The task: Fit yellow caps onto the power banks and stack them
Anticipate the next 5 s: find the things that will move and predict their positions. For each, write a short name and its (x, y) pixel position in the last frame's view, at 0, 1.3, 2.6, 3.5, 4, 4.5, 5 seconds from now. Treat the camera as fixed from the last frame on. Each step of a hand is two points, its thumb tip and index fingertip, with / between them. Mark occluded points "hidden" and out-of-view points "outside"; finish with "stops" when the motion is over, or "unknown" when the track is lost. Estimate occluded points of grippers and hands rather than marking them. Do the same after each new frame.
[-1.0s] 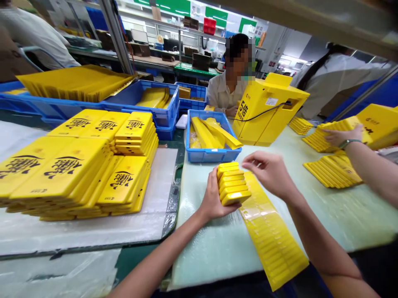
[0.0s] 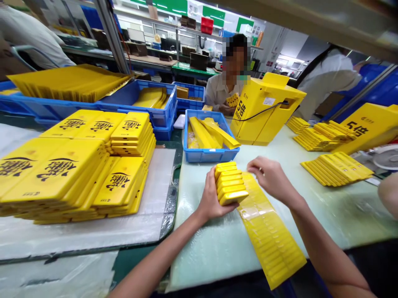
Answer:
stack of yellow power banks: (230, 183) (230, 186) (228, 185) (227, 185) (220, 179) (266, 178) (308, 178)
left hand: (238, 205)/(216, 167) (238, 206)/(217, 167) (234, 206)/(214, 168) (233, 206)/(214, 169) (228, 189)/(208, 163) unknown
right hand: (250, 167)/(249, 173) (219, 163)/(217, 167) (222, 129)/(219, 128) (219, 127)/(219, 121) (235, 205)/(217, 165) unknown

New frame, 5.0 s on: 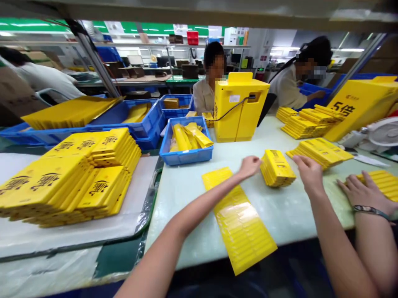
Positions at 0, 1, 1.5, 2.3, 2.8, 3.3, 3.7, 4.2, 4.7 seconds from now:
sheet of yellow cap strips: (238, 219) (230, 190) (216, 211) (217, 213) (213, 206) (215, 208) stops
left hand: (262, 156)/(260, 162) (204, 153)/(200, 157) (176, 224)/(180, 228) (175, 222)/(178, 225) (180, 211)/(181, 212) (181, 212)/(179, 215) (180, 218)/(177, 223) (182, 215)/(181, 216) (188, 229)/(205, 220)

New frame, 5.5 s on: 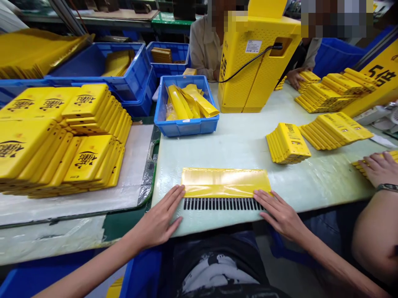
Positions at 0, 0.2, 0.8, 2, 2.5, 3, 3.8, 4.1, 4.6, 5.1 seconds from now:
sheet of yellow cap strips: (225, 185) (224, 185) (234, 208) (233, 175) stops
stack of yellow power banks: (95, 163) (95, 163) (95, 163) (101, 167) (109, 166) (123, 163) (174, 179) (170, 177) (166, 178) (167, 180)
yellow power bank: hidden hidden hidden hidden hidden hidden outside outside outside (60, 149)
left hand: (177, 215)/(188, 193) (181, 227)/(186, 196) (169, 225)/(175, 226) (118, 186)/(78, 190) (126, 180)/(95, 183) (102, 168)/(120, 166) (183, 197)/(170, 172) (37, 172)/outside (41, 173)/outside (74, 171)/(84, 160)
right hand: (260, 210)/(253, 195) (262, 213)/(258, 194) (285, 212)/(281, 209) (93, 173)/(118, 170) (87, 164)/(101, 159) (100, 170)/(103, 170) (165, 213)/(168, 162) (159, 199)/(163, 166) (157, 203)/(159, 168) (157, 207)/(159, 167)

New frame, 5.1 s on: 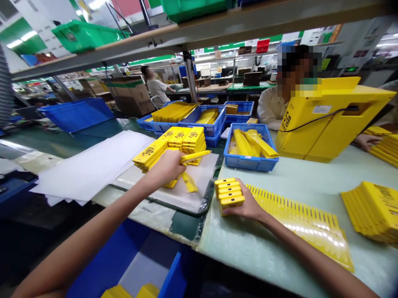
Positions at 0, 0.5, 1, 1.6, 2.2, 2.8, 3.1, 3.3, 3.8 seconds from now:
stack of yellow power banks: (229, 195) (233, 184) (234, 185) (233, 186) (234, 186) (234, 188) (235, 183) stops
yellow power bank: (196, 156) (264, 180) (264, 180) (264, 180) (268, 177) (244, 157) (239, 165) (238, 164) hidden
yellow power bank: (188, 181) (220, 203) (220, 207) (228, 168) hidden hidden hidden hidden hidden
left hand: (183, 169)/(188, 164) (217, 175)/(220, 173) (222, 199)/(218, 191) (226, 172)/(229, 174) (272, 184)/(271, 173) (246, 158)/(242, 155) (219, 175)/(233, 168) (237, 199)/(230, 165) (239, 193)/(229, 167)
right hand: (221, 213)/(226, 183) (222, 194)/(233, 174) (222, 193)/(233, 173) (229, 203)/(231, 171) (228, 213)/(234, 174) (227, 211)/(235, 174) (228, 206)/(243, 168) (227, 207)/(241, 165) (325, 205)/(315, 204)

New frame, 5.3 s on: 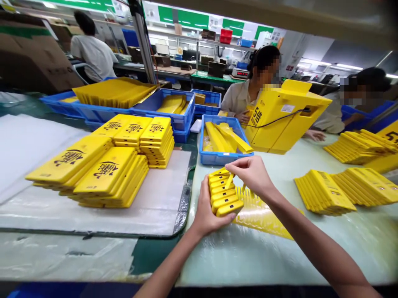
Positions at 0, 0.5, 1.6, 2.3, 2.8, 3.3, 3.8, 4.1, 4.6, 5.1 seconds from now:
thin yellow cap strip: (229, 180) (229, 184) (223, 179) (244, 171) (221, 181) (220, 182) hidden hidden hidden hidden
right hand: (225, 166)/(225, 173) (224, 171)/(222, 178) (224, 172)/(218, 175) (226, 168)/(233, 171) (227, 178)/(224, 176) (227, 182)/(220, 177) (240, 195)/(231, 194) (236, 203)/(226, 200) (233, 205)/(226, 200) (233, 198)/(226, 195)

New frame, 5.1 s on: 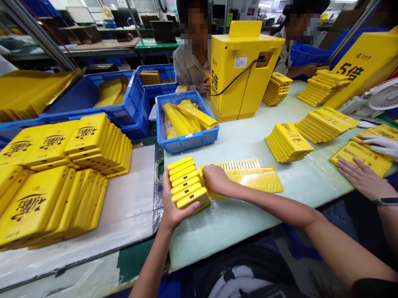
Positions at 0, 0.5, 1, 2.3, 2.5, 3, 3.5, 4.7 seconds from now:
thin yellow cap strip: hidden hidden hidden (212, 180) (212, 182) (214, 176) (214, 164) (180, 180)
right hand: (208, 179)/(203, 178) (212, 182)/(208, 179) (212, 191)/(209, 182) (217, 184)/(217, 189) (218, 184)/(217, 190) (218, 183)/(217, 187) (208, 172)/(209, 169) (163, 171)/(161, 141)

